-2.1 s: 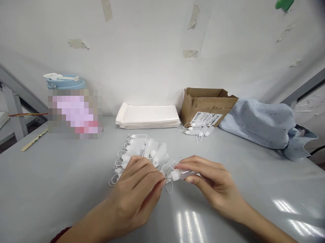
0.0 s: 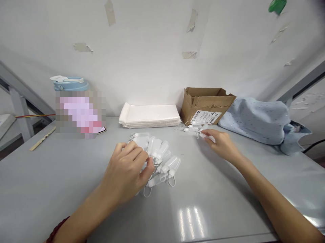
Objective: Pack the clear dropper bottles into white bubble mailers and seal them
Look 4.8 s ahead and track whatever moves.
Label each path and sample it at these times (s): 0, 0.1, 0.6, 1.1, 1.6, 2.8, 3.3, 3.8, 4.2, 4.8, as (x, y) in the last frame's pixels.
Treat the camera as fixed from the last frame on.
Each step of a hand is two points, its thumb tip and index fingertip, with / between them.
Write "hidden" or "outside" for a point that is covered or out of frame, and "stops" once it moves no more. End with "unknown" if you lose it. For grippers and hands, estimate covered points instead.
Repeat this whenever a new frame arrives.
clear dropper bottle with white cap: (207, 136) (203, 140) (189, 167) (191, 165) (191, 167) (191, 168) (190, 169) (187, 172) (188, 173) (188, 175)
left hand: (150, 156)/(145, 168) (153, 158)/(152, 164) (162, 165)/(171, 157) (163, 169)/(168, 172) (165, 170)/(170, 173) (164, 169)/(171, 172) (161, 170)/(171, 173) (160, 172)/(170, 174) (165, 173)/(171, 178) (168, 179)/(176, 185)
right hand: (205, 137)/(199, 135) (199, 141)/(194, 137) (187, 167)/(179, 167) (187, 167)/(177, 164) (185, 168)/(177, 162) (184, 169)/(177, 163) (182, 169)/(176, 169) (180, 172)/(174, 174) (179, 174)/(172, 176) (183, 178)/(184, 175)

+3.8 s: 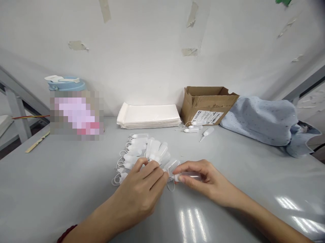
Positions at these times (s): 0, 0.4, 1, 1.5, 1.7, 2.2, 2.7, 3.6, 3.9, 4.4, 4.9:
clear dropper bottle with white cap: (187, 177) (187, 178) (187, 181) (188, 182) (186, 180) (153, 143) stops
clear dropper bottle with white cap: (209, 132) (209, 132) (209, 132) (209, 132) (209, 132) (209, 132) (211, 136) (191, 170) (191, 167) (185, 173) (184, 174)
left hand: (158, 177)/(168, 179) (163, 178)/(169, 183) (167, 185)/(175, 191) (168, 186)/(176, 193) (165, 181)/(169, 188) (144, 157)/(128, 172) (136, 151)/(126, 172) (159, 171)/(168, 168) (158, 171)/(164, 173) (164, 166)/(164, 179) (163, 165)/(163, 179)
right hand: (179, 177)/(172, 179) (178, 179)/(171, 181) (182, 183)/(183, 181) (181, 186)/(185, 187) (180, 187)/(177, 171) (210, 139)/(203, 127) (217, 141)/(206, 133) (185, 174)/(178, 167) (187, 169)/(176, 166) (183, 175)/(170, 171) (182, 176)/(170, 172)

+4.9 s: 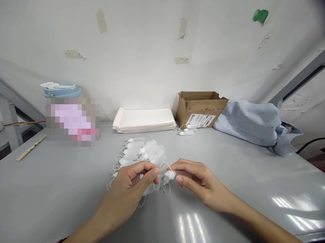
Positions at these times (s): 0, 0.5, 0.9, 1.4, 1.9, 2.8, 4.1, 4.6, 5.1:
clear dropper bottle with white cap: (177, 175) (175, 175) (175, 174) (174, 177) (175, 175) (150, 172) hidden hidden hidden
clear dropper bottle with white cap: (187, 133) (187, 133) (187, 133) (187, 133) (187, 133) (186, 134) (174, 163) stops
left hand: (158, 168)/(158, 181) (158, 172)/(160, 182) (156, 168)/(159, 178) (159, 175)/(162, 186) (158, 171)/(159, 182) (136, 171)/(122, 187) (150, 169)/(155, 172) stops
right hand: (176, 177)/(165, 174) (174, 179)/(164, 176) (174, 175)/(164, 174) (174, 181)/(163, 178) (174, 178)/(164, 175) (189, 141)/(185, 132) (183, 164)/(171, 159) stops

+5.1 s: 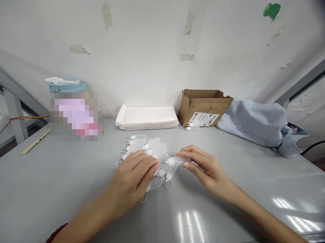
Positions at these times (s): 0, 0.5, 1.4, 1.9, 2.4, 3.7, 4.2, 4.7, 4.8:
left hand: (155, 166)/(161, 169) (155, 166)/(160, 170) (155, 169)/(162, 174) (159, 170)/(163, 169) (157, 171)/(164, 176) (151, 167)/(149, 172) (145, 160)/(137, 169) (141, 156)/(135, 168) (141, 156)/(135, 168)
right hand: (185, 163)/(174, 157) (185, 164)/(173, 158) (189, 169)/(174, 160) (188, 164)/(176, 157) (186, 169)/(173, 162) (198, 186)/(182, 176) unknown

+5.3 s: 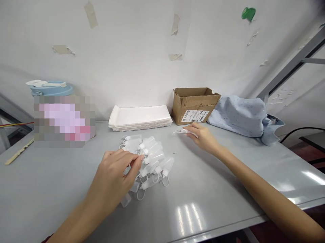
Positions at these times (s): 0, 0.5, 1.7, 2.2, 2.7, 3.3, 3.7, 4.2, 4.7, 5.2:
clear dropper bottle with white cap: (192, 134) (180, 164) (181, 167) (179, 173) (179, 174) (174, 176) (173, 177) (175, 168) (173, 168) (177, 163)
clear dropper bottle with white cap: (185, 131) (189, 136) stops
left hand: (141, 158)/(137, 169) (155, 172)/(163, 167) (155, 176)/(160, 178) (159, 179)/(164, 186) (159, 179)/(165, 184) (160, 180)/(167, 184) (159, 181)/(164, 187) (154, 174)/(161, 176) (154, 176)/(163, 179) (157, 173)/(165, 170)
right hand: (186, 133)/(182, 130) (174, 168)/(164, 161) (176, 173)/(166, 166) (175, 179)/(165, 170) (175, 179)/(165, 171) (175, 180)/(166, 173) (175, 179)/(166, 174) (176, 175)/(169, 162) (181, 170)/(171, 163) (184, 166)/(174, 158)

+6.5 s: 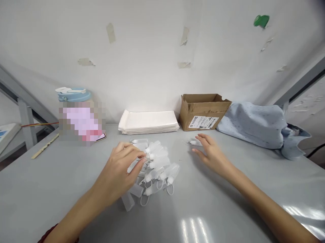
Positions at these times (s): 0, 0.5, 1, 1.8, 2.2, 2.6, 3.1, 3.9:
clear dropper bottle with white cap: (197, 142) (197, 145) (183, 168) (181, 174) (180, 175) (175, 175) (174, 173) (168, 177)
left hand: (144, 158)/(146, 160) (147, 160)/(150, 162) (156, 168)/(160, 174) (163, 171)/(165, 182) (163, 170)/(163, 184) (163, 171)/(161, 186) (163, 170)/(161, 185) (163, 175)/(162, 190)
right hand: (195, 148)/(193, 138) (193, 148)/(190, 143) (187, 171)/(180, 164) (187, 179)/(179, 171) (189, 181)/(180, 173) (187, 185)/(177, 174) (186, 183)/(176, 171) (184, 183)/(173, 176)

